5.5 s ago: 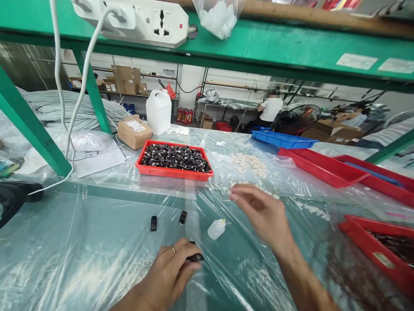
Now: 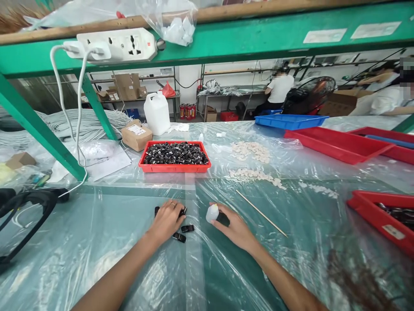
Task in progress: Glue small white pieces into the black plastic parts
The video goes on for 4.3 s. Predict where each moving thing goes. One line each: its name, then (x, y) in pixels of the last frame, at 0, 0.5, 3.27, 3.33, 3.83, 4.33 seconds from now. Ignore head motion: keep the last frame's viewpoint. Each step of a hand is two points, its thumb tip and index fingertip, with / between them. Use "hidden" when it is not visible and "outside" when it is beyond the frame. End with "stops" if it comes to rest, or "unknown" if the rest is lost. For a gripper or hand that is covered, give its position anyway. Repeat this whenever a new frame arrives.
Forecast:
translucent glue bottle with yellow needle tip: (212, 213) (221, 221) (255, 205) (255, 203) (259, 205) (250, 239)
small black plastic part: (182, 212) (185, 213) (196, 231) (196, 231) (198, 232) (200, 234)
left hand: (186, 215)/(183, 210) (182, 216)/(186, 213) (192, 231)/(201, 226) (192, 232)/(201, 226) (196, 232)/(202, 228) (199, 233)/(202, 231)
right hand: (210, 219)/(208, 210) (217, 224)/(211, 213) (260, 197)/(251, 212) (261, 195)/(249, 208) (264, 195)/(253, 208) (248, 244)/(241, 229)

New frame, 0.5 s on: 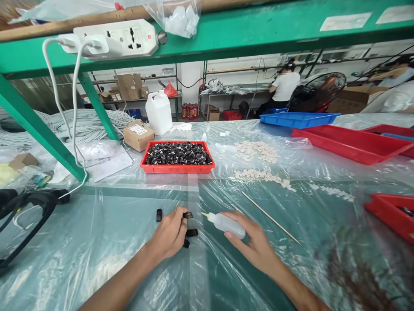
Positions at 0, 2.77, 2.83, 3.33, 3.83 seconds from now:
translucent glue bottle with yellow needle tip: (226, 225) (263, 208) (263, 207) (267, 208) (255, 241)
small black plastic part: (188, 215) (202, 232) stops
left hand: (185, 219)/(189, 216) (196, 236)/(205, 230) (195, 237)/(205, 230) (199, 236)/(206, 232) (203, 238)/(206, 236)
right hand: (222, 228)/(216, 216) (272, 200)/(260, 216) (273, 198)/(258, 212) (277, 199)/(263, 213) (260, 254)/(251, 236)

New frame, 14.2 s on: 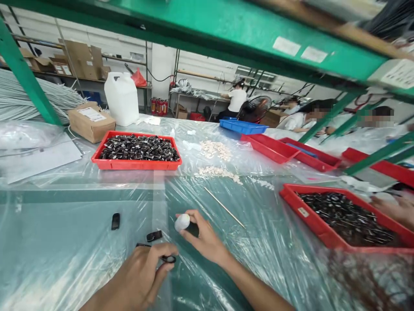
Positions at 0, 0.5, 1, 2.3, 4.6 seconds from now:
small black plastic part: hidden hidden (165, 240) (170, 258) hidden
tiny white piece: hidden hidden (237, 182) (177, 254) hidden

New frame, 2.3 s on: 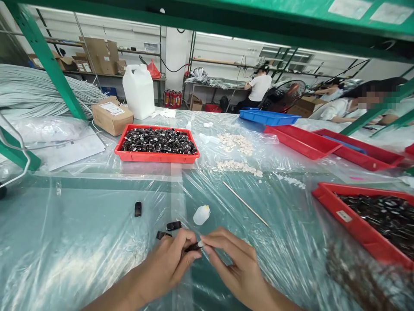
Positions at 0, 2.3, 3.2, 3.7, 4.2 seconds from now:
right hand: (202, 248)/(194, 236) (283, 174)/(287, 176) unknown

